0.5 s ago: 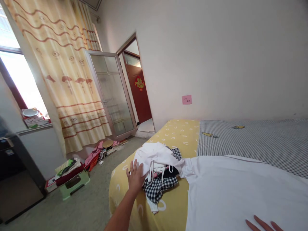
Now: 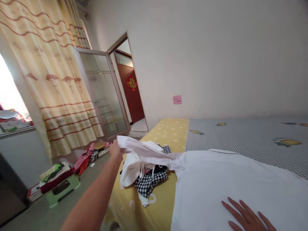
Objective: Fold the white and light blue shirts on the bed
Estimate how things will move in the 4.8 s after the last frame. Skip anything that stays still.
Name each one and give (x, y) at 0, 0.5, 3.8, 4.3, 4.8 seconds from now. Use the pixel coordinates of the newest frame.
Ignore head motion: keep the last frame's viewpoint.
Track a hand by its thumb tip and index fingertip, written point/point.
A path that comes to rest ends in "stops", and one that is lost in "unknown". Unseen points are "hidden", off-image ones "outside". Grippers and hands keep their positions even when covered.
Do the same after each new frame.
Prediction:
white long-sleeved shirt: (229, 192) (254, 211) hidden outside outside
left hand: (120, 137)/(123, 141) (191, 129)/(193, 134) unknown

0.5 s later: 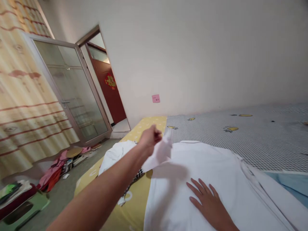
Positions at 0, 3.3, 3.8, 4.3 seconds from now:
white long-sleeved shirt: (197, 186) hidden (221, 199) outside
right hand: (191, 197)/(187, 184) (197, 193)/(194, 198) (202, 161)/(207, 164) outside/(225, 228)

